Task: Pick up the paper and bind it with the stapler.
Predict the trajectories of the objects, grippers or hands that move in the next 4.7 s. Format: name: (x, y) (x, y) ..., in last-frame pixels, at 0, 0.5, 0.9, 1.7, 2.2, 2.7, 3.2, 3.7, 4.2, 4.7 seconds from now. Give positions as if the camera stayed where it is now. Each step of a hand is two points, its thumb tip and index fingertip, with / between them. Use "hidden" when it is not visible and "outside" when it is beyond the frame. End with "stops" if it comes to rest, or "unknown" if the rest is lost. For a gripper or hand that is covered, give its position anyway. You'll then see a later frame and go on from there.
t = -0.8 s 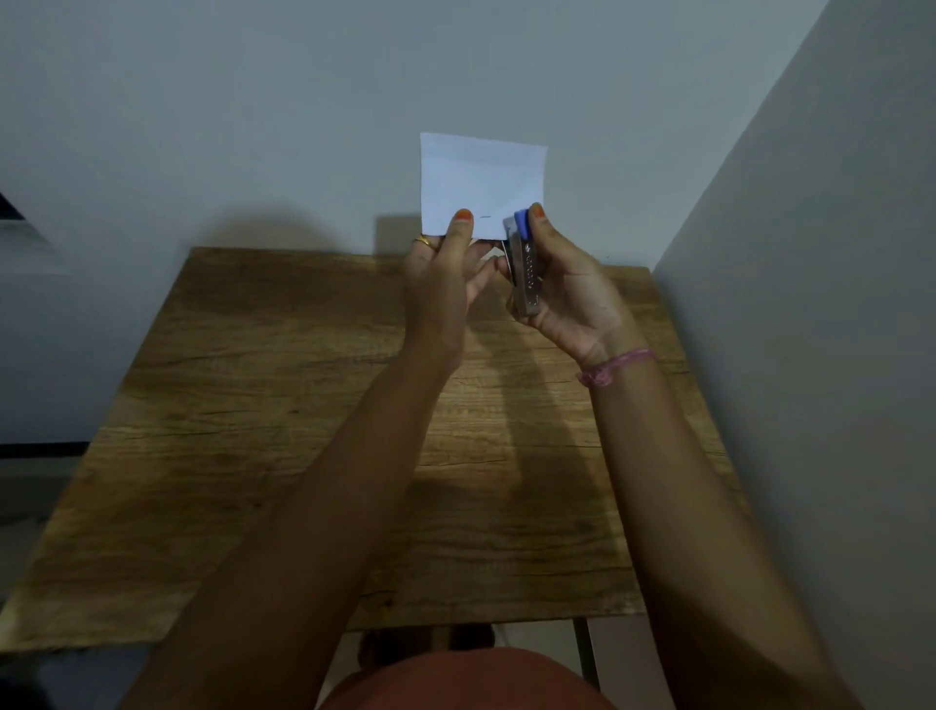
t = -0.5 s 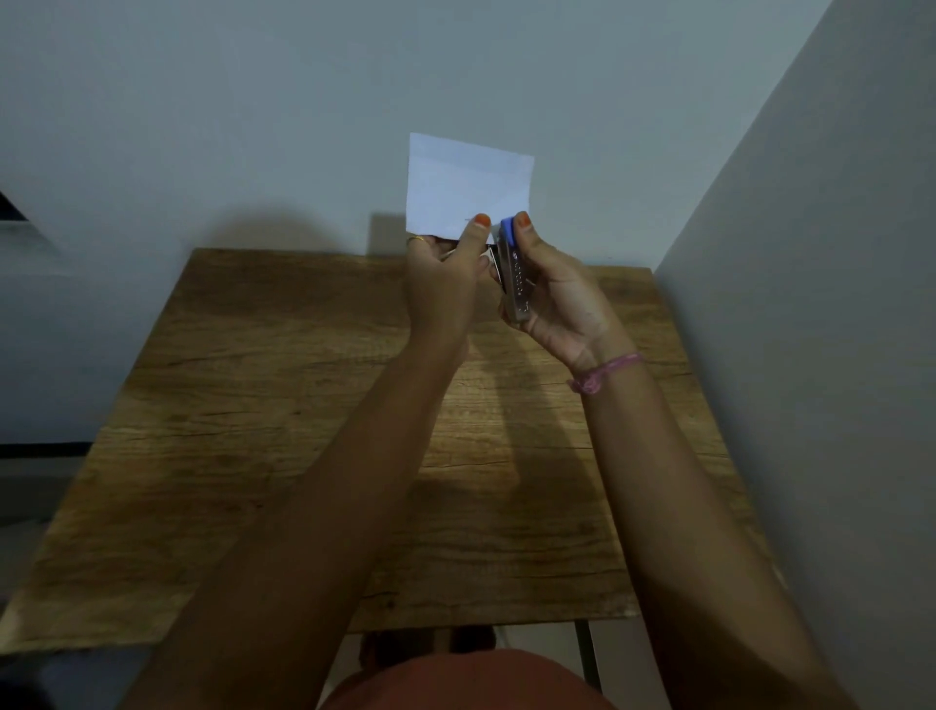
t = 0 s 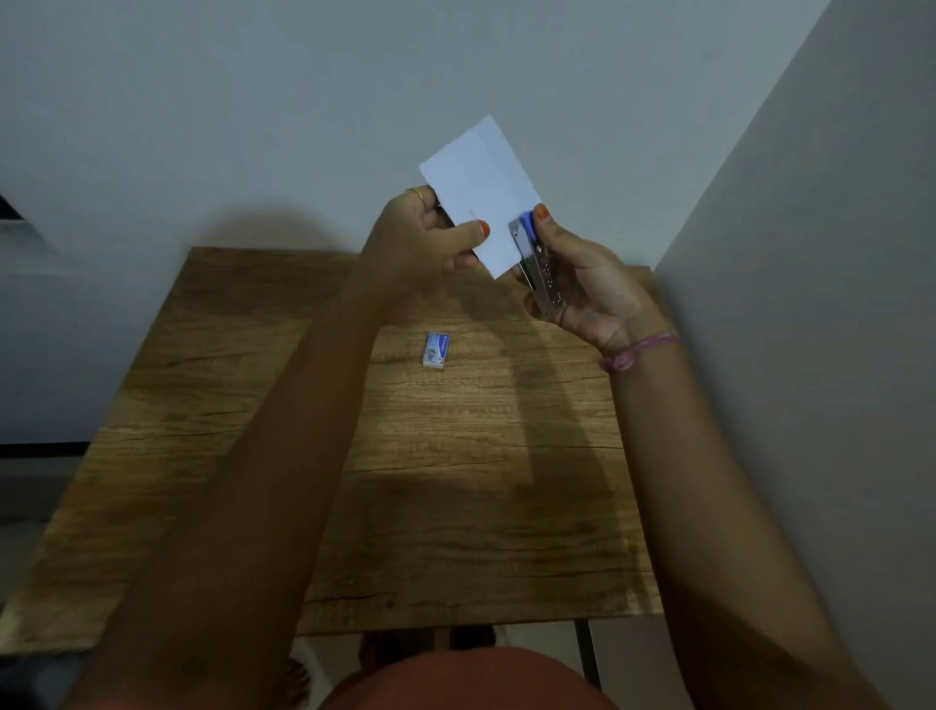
folded white paper: (483, 196) (491, 187) (485, 179) (484, 172) (499, 157) (484, 163) (460, 171) (421, 210) (394, 236) (357, 336)
blue and silver stapler: (537, 266) (527, 271) (519, 268) (517, 266) (525, 253) (526, 263) (534, 271) (517, 321) (505, 344) (503, 346)
left hand: (481, 229)/(472, 208) (497, 197)/(500, 208) (528, 231)/(516, 228) (514, 225)/(510, 224) (505, 230)/(508, 221) (484, 230)/(470, 228) (461, 230)/(456, 224) (424, 259)/(416, 253) (392, 278)/(381, 273) (348, 357)/(331, 355)
right hand: (529, 214)/(505, 241) (518, 219)/(507, 250) (508, 223)/(501, 236) (500, 219)/(495, 242) (514, 199)/(493, 217) (529, 211)/(505, 234) (530, 251)/(517, 243) (514, 327)/(521, 325) (499, 353)/(517, 343) (490, 371)/(528, 347)

